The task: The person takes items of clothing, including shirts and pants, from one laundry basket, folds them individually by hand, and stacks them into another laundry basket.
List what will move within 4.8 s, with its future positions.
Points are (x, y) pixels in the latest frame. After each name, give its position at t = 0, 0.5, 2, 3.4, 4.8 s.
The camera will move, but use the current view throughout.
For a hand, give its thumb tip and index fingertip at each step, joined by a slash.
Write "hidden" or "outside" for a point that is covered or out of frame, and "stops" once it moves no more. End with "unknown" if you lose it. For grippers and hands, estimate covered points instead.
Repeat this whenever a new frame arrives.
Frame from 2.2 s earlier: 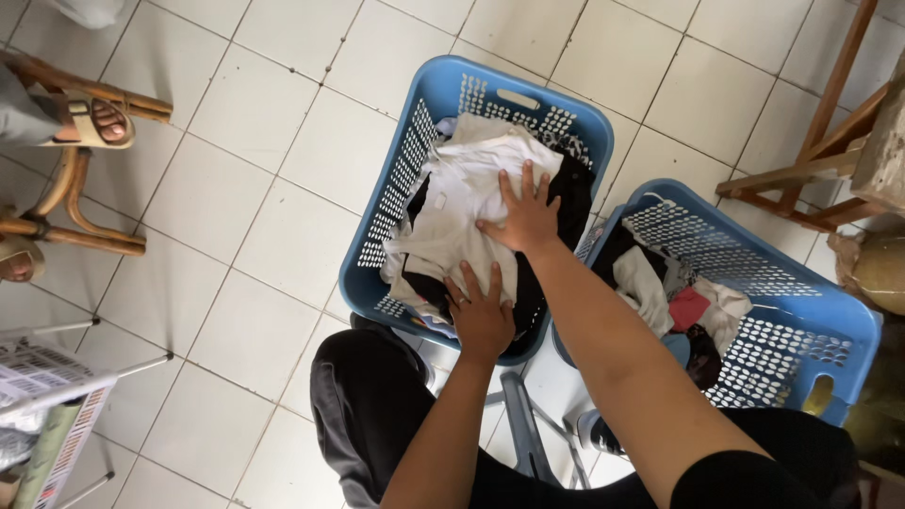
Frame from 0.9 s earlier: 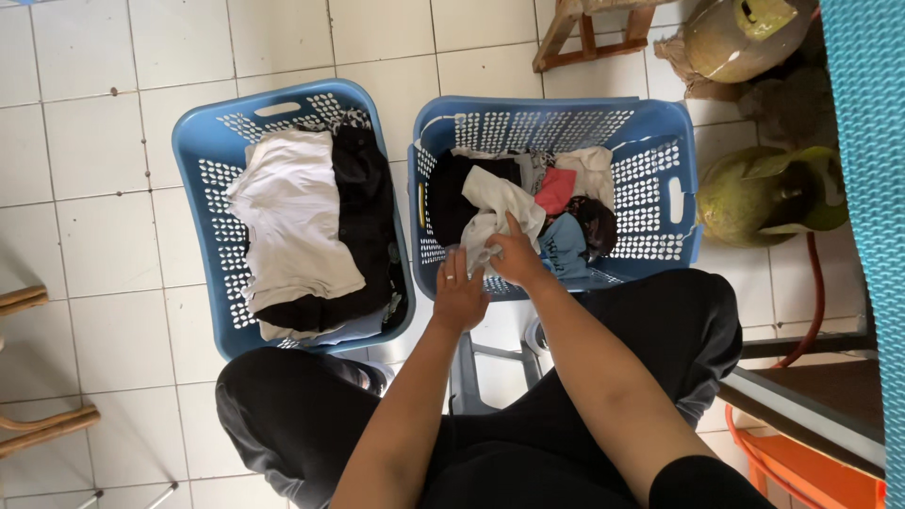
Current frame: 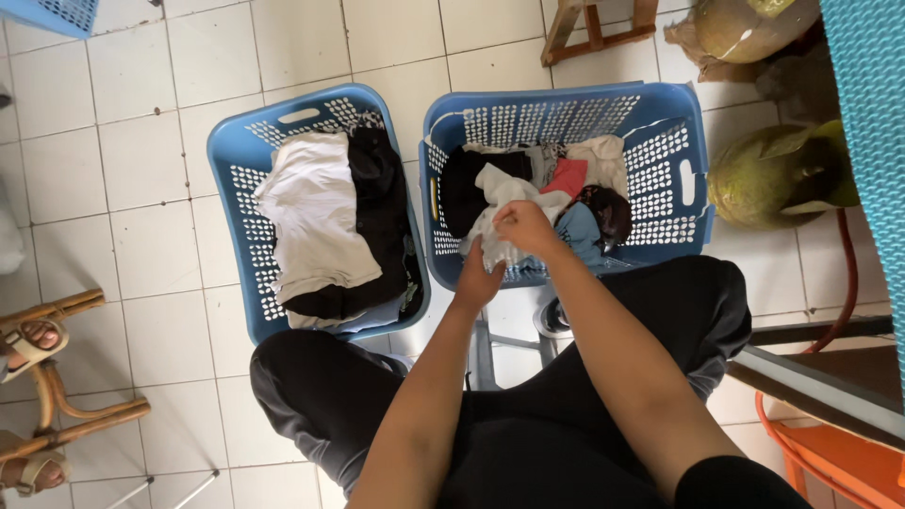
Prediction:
off-white garment: (506, 209) (507, 210) (501, 209) (506, 239) (486, 213)
left hand: (505, 259)/(480, 234) (497, 283)/(491, 275) (464, 211)/(456, 195) (496, 227)/(483, 170) (433, 153)/(446, 157)
right hand: (498, 227)/(496, 217) (499, 265)/(498, 245) (556, 145)/(549, 152) (534, 206)/(513, 179) (520, 226)/(520, 211)

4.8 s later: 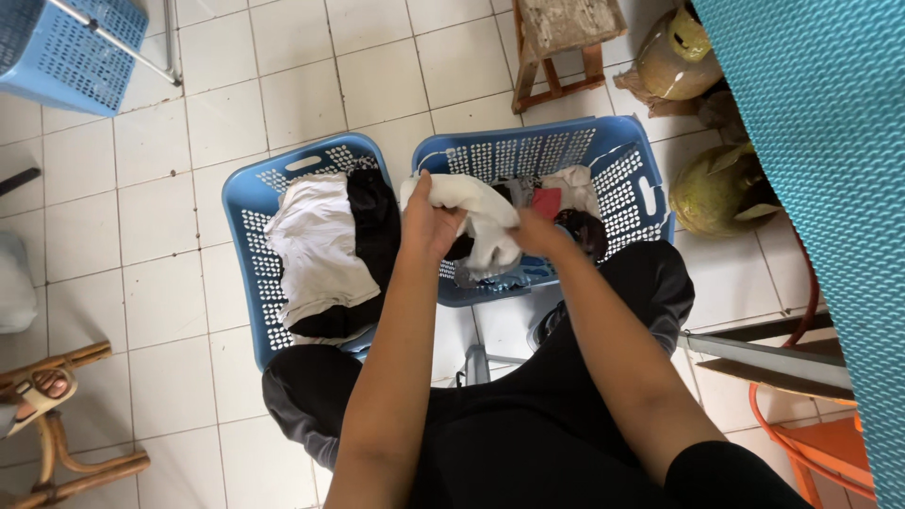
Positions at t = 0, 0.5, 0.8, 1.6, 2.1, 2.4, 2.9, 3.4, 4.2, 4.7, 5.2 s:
off-white garment: (474, 215) (496, 194) (489, 197) (513, 185) (505, 188) (516, 182) (523, 207) (520, 189) (482, 201) (482, 206) (496, 197)
left hand: (425, 169)/(436, 176) (421, 186)/(410, 189) (412, 183)/(405, 185) (435, 211)/(419, 199) (412, 193)/(405, 195) (443, 202)/(433, 185) (541, 218)/(525, 191) (498, 227)/(513, 170) (466, 148)/(467, 197) (412, 173)/(427, 205) (424, 203)/(415, 182)
right hand: (506, 231)/(505, 221) (543, 170)/(560, 146) (556, 163)/(557, 148) (591, 143)/(581, 124) (625, 129)/(601, 118) (595, 134)/(569, 120) (543, 169)/(522, 156) (549, 154)/(560, 136) (495, 224)/(497, 215) (535, 169)/(534, 171) (545, 175)/(526, 147)

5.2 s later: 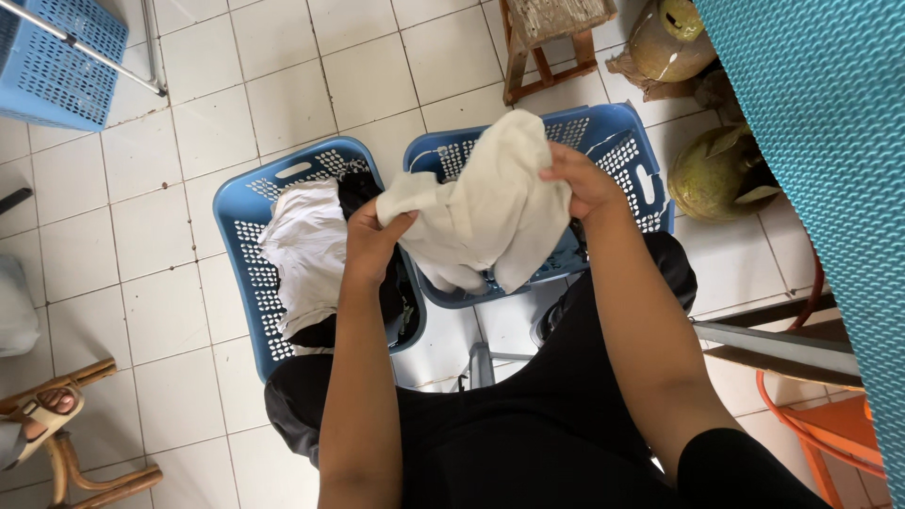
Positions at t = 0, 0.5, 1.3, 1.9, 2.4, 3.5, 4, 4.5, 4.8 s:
off-white garment: (488, 201) (473, 191) (480, 165) (474, 170) (463, 173) (471, 211) (469, 203) (459, 198) (471, 234)
left hand: (415, 210)/(405, 190) (379, 192)/(380, 177) (385, 177)/(380, 162) (378, 180)/(379, 160) (366, 167)/(375, 154) (394, 192)/(380, 191) (403, 202)/(409, 183) (388, 184)/(375, 175) (425, 204)/(424, 198)
right hand: (537, 176)/(517, 147) (563, 138)/(545, 135) (554, 127)/(553, 84) (535, 162)/(547, 110) (497, 167)/(536, 110) (514, 168)/(526, 174) (526, 171)/(520, 164) (518, 169)/(528, 155) (524, 181)/(517, 170)

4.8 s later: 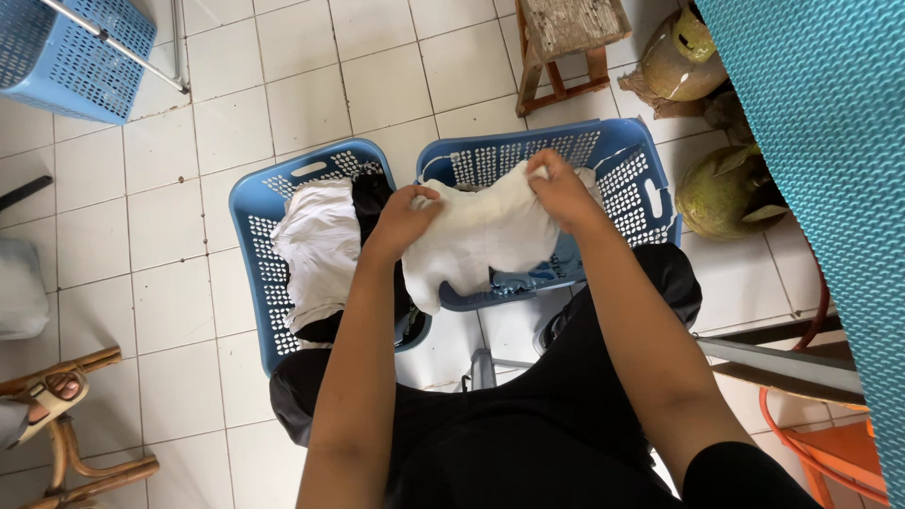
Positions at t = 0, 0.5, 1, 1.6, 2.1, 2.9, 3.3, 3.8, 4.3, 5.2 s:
off-white garment: (481, 233) (483, 216) (487, 209) (489, 236) (496, 167) (515, 159) (527, 157) (507, 162) (514, 167) (490, 203)
left hand: (438, 201)/(437, 196) (435, 239)/(434, 221) (441, 198)/(439, 219) (434, 226)/(437, 204) (457, 223)/(444, 185) (546, 259)/(536, 224) (505, 234)/(506, 231) (488, 214)/(496, 208) (487, 215)/(493, 203) (426, 231)/(441, 207)
right hand: (535, 183)/(529, 172) (537, 222)/(525, 198) (530, 177)/(529, 185) (541, 206)/(534, 181) (546, 154)/(551, 117) (550, 179)/(570, 130) (598, 235)/(607, 186) (613, 268)/(607, 217) (631, 292)/(605, 240) (574, 194)/(538, 156)

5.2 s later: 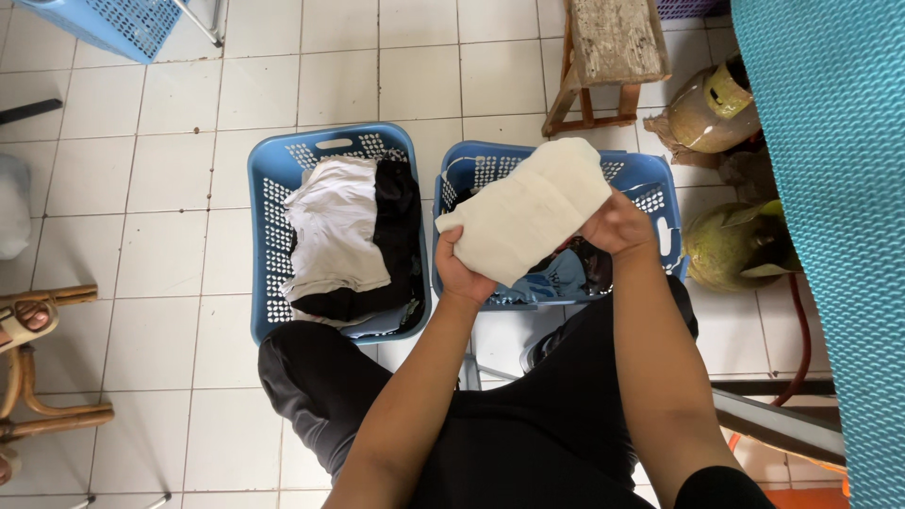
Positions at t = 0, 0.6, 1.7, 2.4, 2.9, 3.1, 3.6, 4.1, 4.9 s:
off-white garment: (526, 209) (535, 206) (305, 209) (318, 234) (320, 237) (322, 236) (331, 233) (331, 230) (337, 241)
left hand: (462, 224)/(478, 204) (485, 222)/(493, 213) (283, 253)/(285, 255) (367, 270)/(324, 266) (372, 268)/(338, 269) (378, 268)/(337, 268) (389, 270)/(345, 272) (388, 271)/(344, 271) (415, 286)/(379, 254)
right hand: (607, 217)/(578, 175) (573, 157)/(560, 158) (311, 148)/(306, 150) (326, 243)/(300, 204) (327, 254)/(321, 212) (328, 254)/(323, 213) (343, 243)/(325, 210) (342, 253)/(330, 219) (483, 294)/(489, 284)

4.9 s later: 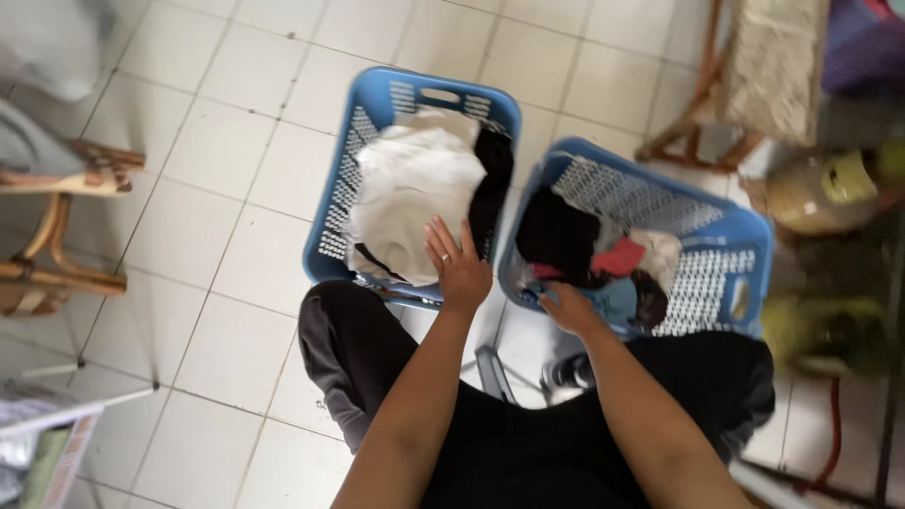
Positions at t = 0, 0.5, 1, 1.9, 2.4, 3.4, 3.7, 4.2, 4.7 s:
black garment: (557, 233) (557, 233) (557, 233) (566, 232) (564, 243) (576, 254) (597, 255) (605, 260) (631, 211)
left hand: (484, 265)/(463, 221) (533, 326)/(538, 284) (536, 331)/(532, 303) (558, 297)/(544, 273) (561, 254)/(557, 230) (544, 221)/(540, 228) (561, 213)/(552, 229) (577, 226)/(551, 231) (699, 281)/(655, 210)
right hand: (539, 295)/(545, 286) (546, 303)/(550, 303) (543, 288)/(544, 283) (572, 265)/(560, 262) (601, 244)/(597, 258) (649, 244)/(632, 259) (682, 231)/(659, 250) (702, 224)/(686, 250) (688, 218)/(669, 239)

